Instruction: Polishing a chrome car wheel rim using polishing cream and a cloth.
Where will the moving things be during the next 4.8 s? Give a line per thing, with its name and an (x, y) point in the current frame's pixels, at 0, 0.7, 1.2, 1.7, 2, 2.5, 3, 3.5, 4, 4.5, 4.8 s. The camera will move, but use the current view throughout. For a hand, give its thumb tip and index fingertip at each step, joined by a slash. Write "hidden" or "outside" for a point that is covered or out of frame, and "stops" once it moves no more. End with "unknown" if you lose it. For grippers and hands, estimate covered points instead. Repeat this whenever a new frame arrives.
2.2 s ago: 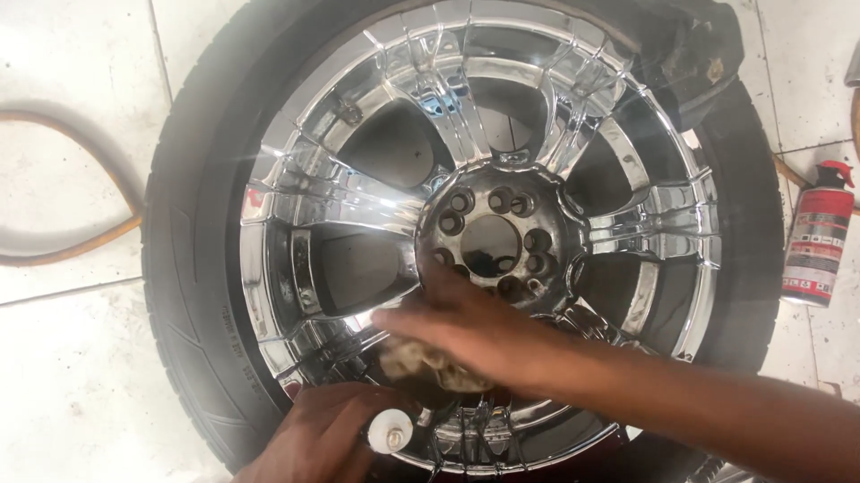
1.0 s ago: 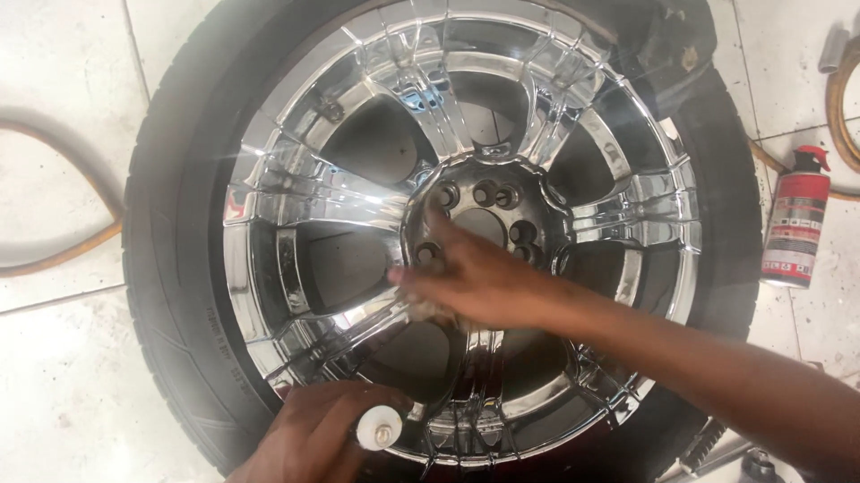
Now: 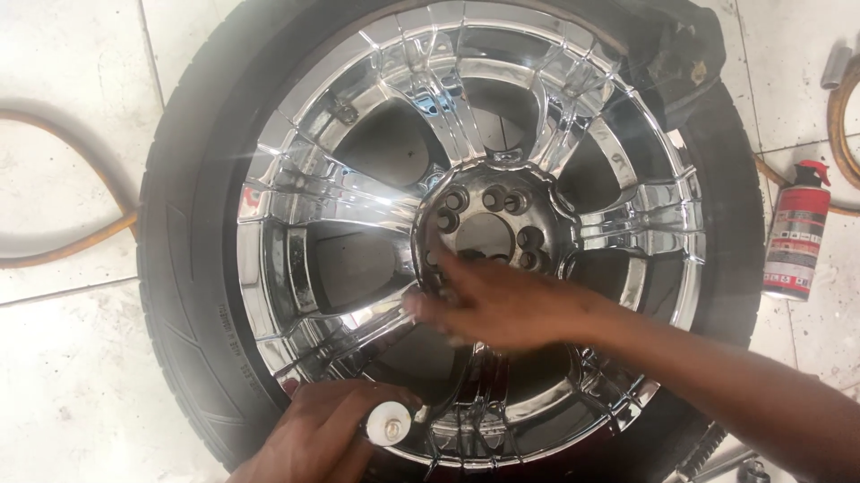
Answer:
green polishing cream tube: (391, 420) (391, 425) (390, 436) (389, 438) (380, 436) (372, 335) (396, 222) (387, 275) (385, 296) (412, 270) (415, 265)
stained beige cloth: (450, 322) (455, 311) (444, 213) (440, 241) (444, 215) (437, 241) (445, 227) (456, 246) (437, 291) (466, 262) (477, 266)
left hand: (376, 426)/(397, 396) (382, 426)/(401, 398) (400, 444)/(401, 407) (404, 448)/(402, 413) (391, 449)/(397, 412) (377, 343)/(388, 313) (390, 193)/(376, 226) (427, 224)/(423, 229) (420, 256)/(428, 239) (433, 227)/(418, 247) (423, 223)/(419, 236)
right hand: (407, 296)/(443, 210) (445, 299)/(434, 253) (464, 243)/(459, 208) (442, 271)/(442, 249) (453, 238)/(452, 237) (447, 283)/(442, 248) (458, 264)/(451, 231) (463, 259)/(452, 223) (439, 307)/(427, 279) (467, 277)/(461, 249) (481, 281)/(481, 255)

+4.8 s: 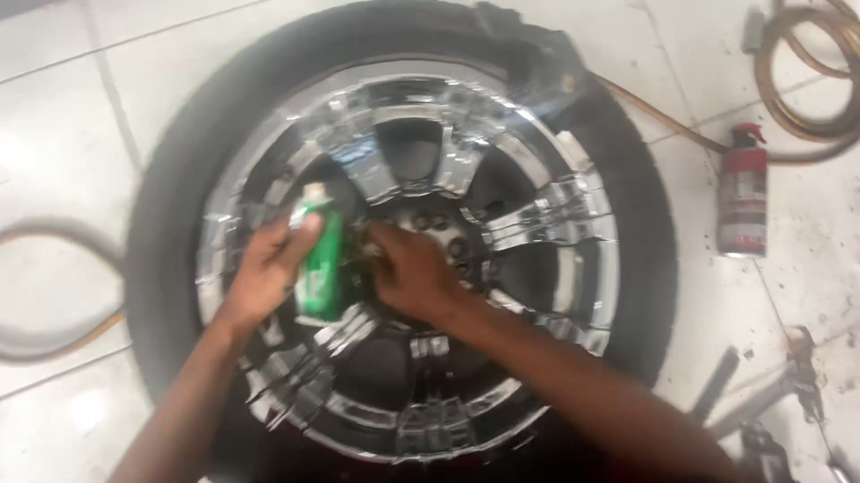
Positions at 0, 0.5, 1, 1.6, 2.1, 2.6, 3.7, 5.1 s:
green polishing cream tube: (318, 259) (307, 243) (313, 245) (311, 231) (307, 235) (303, 241) (309, 237) (314, 237)
stained beige cloth: (363, 250) (362, 258) (366, 264) (359, 280) (353, 283) (359, 275) (371, 268) (371, 273)
left hand: (313, 222)/(323, 237) (298, 208)/(306, 230) (296, 203)/(313, 229) (293, 196)/(310, 225) (290, 196)/(294, 235) (285, 200)/(294, 239) (293, 204)/(296, 246) (295, 199)/(304, 232)
right hand: (372, 263)/(362, 240) (367, 266)/(361, 250) (364, 270)/(357, 251) (362, 284)/(352, 274) (354, 300)/(348, 277) (359, 285)/(352, 268) (369, 277)/(358, 262) (368, 288)/(357, 257)

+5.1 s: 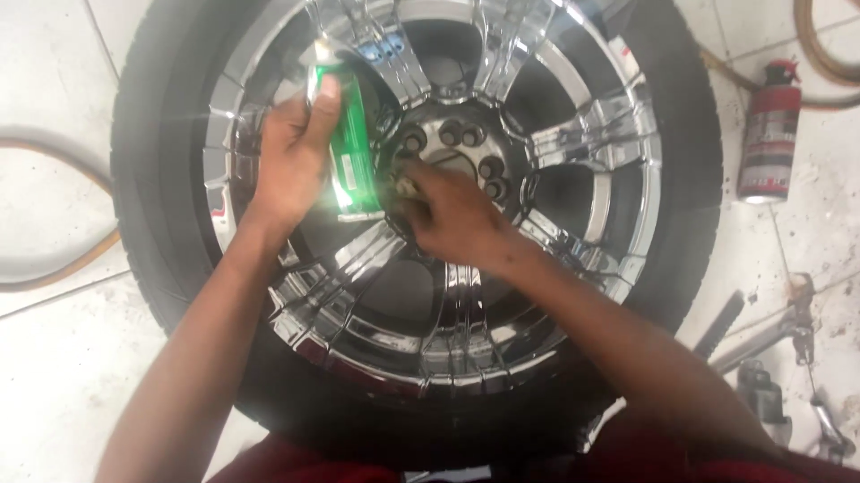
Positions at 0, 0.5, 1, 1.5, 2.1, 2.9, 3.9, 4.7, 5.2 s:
stained beige cloth: (406, 186) (396, 170) (391, 157) (394, 153) (406, 167) (399, 162) (396, 153) (388, 161) (392, 149)
left hand: (328, 88)/(332, 135) (328, 87)/(339, 136) (325, 84)/(346, 118) (319, 85)/(334, 124) (334, 79)/(326, 131) (327, 84)/(336, 126) (336, 79)/(344, 121) stops
right hand: (402, 204)/(391, 168) (396, 181)/(394, 157) (399, 176)/(391, 145) (389, 170)/(394, 146) (411, 180)/(400, 146) (404, 174)/(399, 148) (400, 169)/(392, 140) (402, 173)/(386, 141) (403, 162)/(394, 130)

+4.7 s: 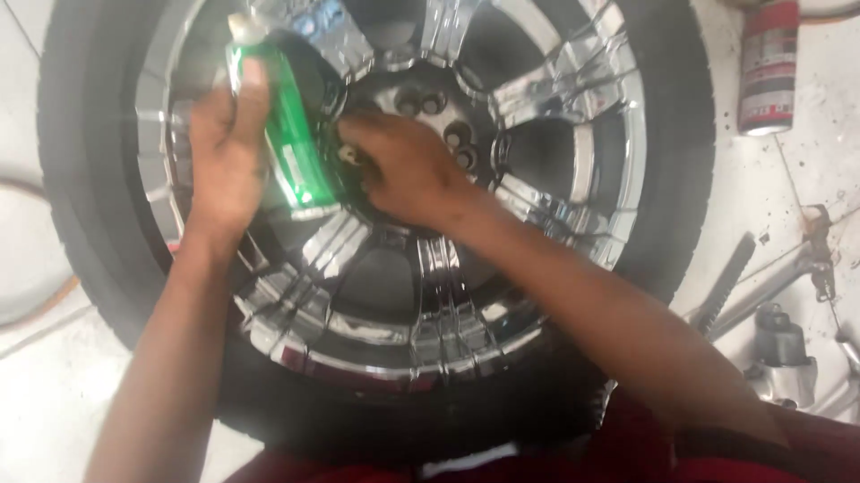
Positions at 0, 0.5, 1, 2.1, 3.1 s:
green polishing cream tube: (284, 127) (285, 134) (282, 133) (276, 137) (259, 135)
stained beige cloth: (349, 154) (352, 140) (447, 110) (360, 179) (339, 182)
left hand: (259, 76)/(291, 108) (253, 74)/(292, 113) (250, 78)/(283, 117) (243, 78)/(285, 111) (228, 66)/(274, 111)
right hand: (369, 164)/(342, 132) (368, 153)/(350, 120) (439, 137)/(440, 123) (366, 187)/(357, 164) (333, 184)/(340, 179)

